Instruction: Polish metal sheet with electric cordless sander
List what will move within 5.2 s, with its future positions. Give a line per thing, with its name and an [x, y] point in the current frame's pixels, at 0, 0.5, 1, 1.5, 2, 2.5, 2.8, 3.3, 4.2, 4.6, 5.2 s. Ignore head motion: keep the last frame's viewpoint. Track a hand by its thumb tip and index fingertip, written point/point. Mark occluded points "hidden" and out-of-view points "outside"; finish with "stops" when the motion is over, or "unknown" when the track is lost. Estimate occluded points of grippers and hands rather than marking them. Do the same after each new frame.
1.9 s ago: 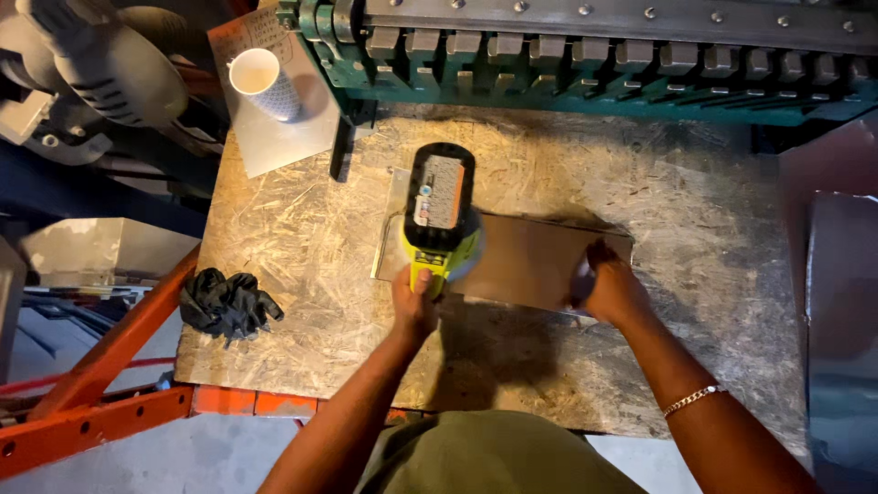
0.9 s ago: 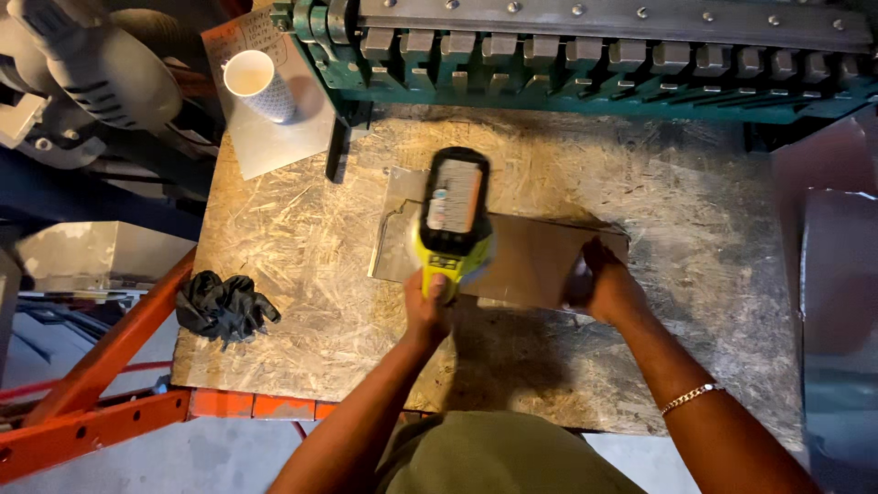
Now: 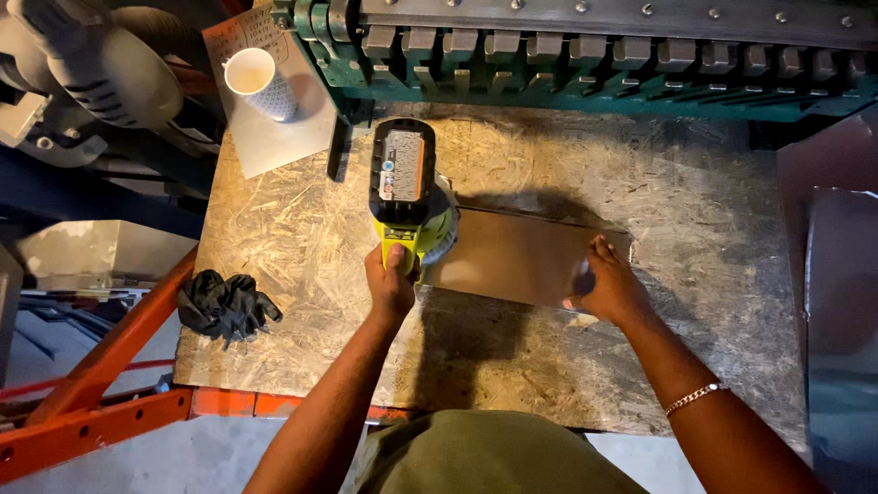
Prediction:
yellow-green cordless sander: [407, 200] [407, 201] [408, 201] [477, 238] [501, 224] [391, 210] [420, 221] [477, 216] [417, 209] [472, 226] [407, 228]
left hand: [398, 242]/[410, 257] [403, 247]/[412, 249] [404, 247]/[413, 253] [462, 289]/[459, 296] [496, 274]/[491, 284] [386, 257]/[397, 268] [415, 272]/[421, 286] [467, 265]/[469, 279] [415, 258]/[419, 276] [465, 278]/[464, 290] [406, 282]/[411, 296]
right hand: [567, 306]/[588, 249] [570, 308]/[590, 250] [568, 306]/[589, 246] [566, 300]/[589, 247] [566, 298]/[588, 242] [574, 302]/[588, 241] [565, 291]/[578, 244] [571, 294]/[584, 229] stops

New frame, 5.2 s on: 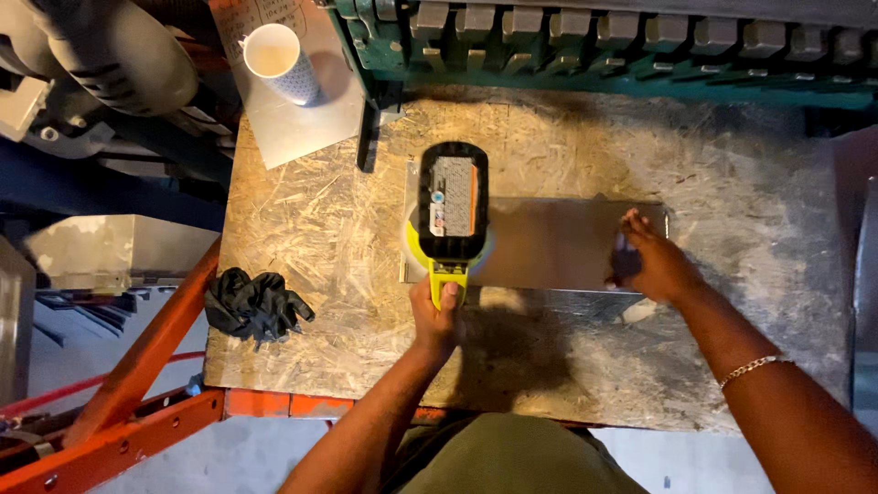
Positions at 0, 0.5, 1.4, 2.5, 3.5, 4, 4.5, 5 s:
yellow-green cordless sander: [450, 226] [456, 215] [442, 222] [449, 246] [477, 219] [511, 212] [453, 243] [426, 189]
left hand: [452, 284]/[454, 297] [460, 273]/[459, 284] [441, 276]/[445, 289] [453, 303]/[451, 318] [480, 273]/[479, 288] [509, 266]/[509, 282] [446, 296]/[457, 313] [429, 238]/[437, 255]

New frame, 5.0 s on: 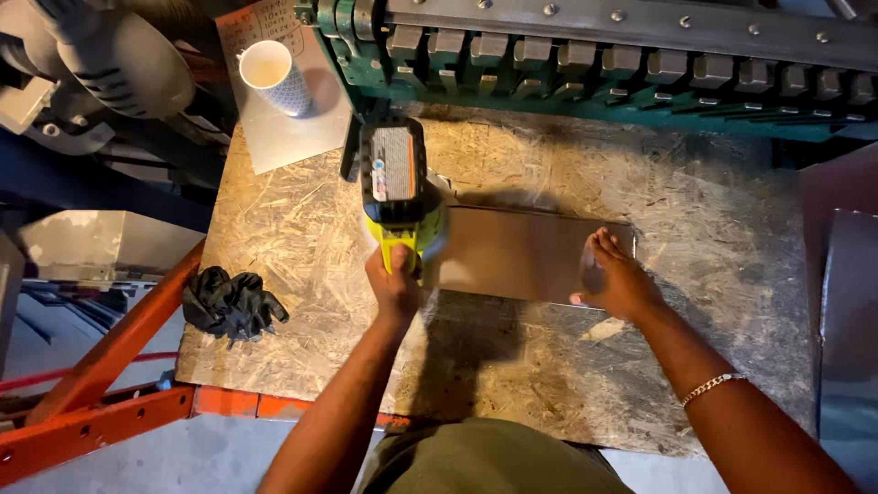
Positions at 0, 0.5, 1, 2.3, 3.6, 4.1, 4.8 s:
yellow-green cordless sander: [399, 198] [455, 213] [504, 224] [403, 225] [442, 223] [408, 188] [416, 230]
left hand: [400, 244]/[408, 261] [454, 263]/[455, 279] [500, 274]/[492, 290] [408, 274]/[410, 292] [441, 271]/[440, 290] [403, 229]/[415, 254] [411, 277]/[413, 299]

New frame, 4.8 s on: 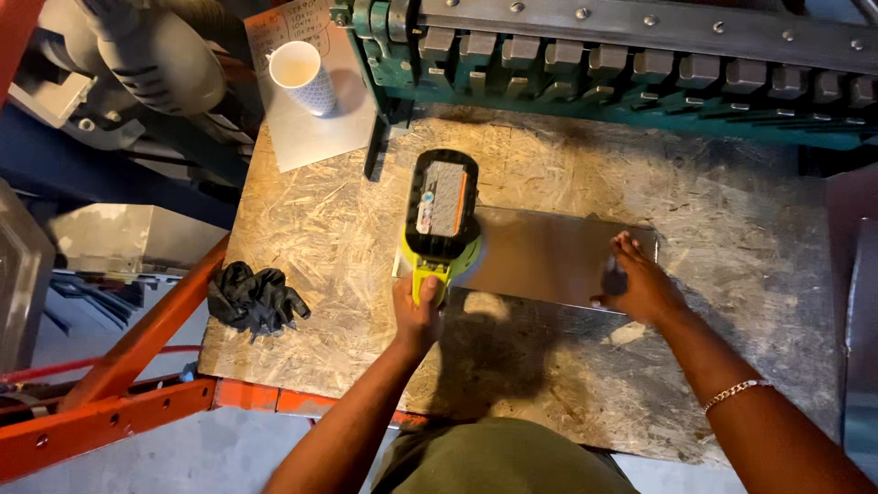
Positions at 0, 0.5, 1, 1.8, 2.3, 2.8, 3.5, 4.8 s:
yellow-green cordless sander: [439, 229] [439, 201] [427, 246] [469, 213] [423, 239] [437, 193] [433, 226] [510, 231]
left hand: [434, 276]/[435, 297] [428, 245]/[430, 262] [415, 295]/[422, 310] [465, 261]/[469, 280] [421, 287]/[427, 307] [434, 237]/[441, 261] [429, 275]/[432, 289] [498, 278]/[493, 298]

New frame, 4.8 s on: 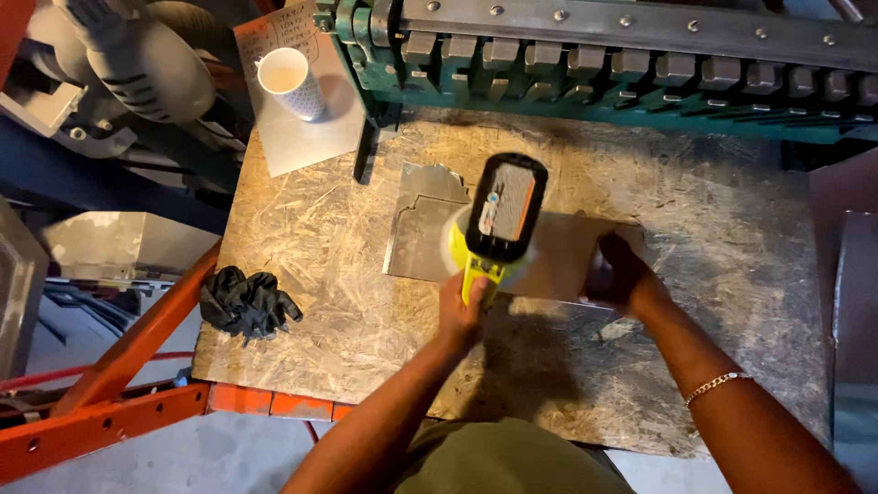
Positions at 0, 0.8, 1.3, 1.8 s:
yellow-green cordless sander: [498, 231] [429, 216] [438, 230] [415, 206]
left hand: [487, 278]/[483, 298] [421, 261]/[429, 283] [435, 279]/[442, 295] [406, 252]/[419, 271]

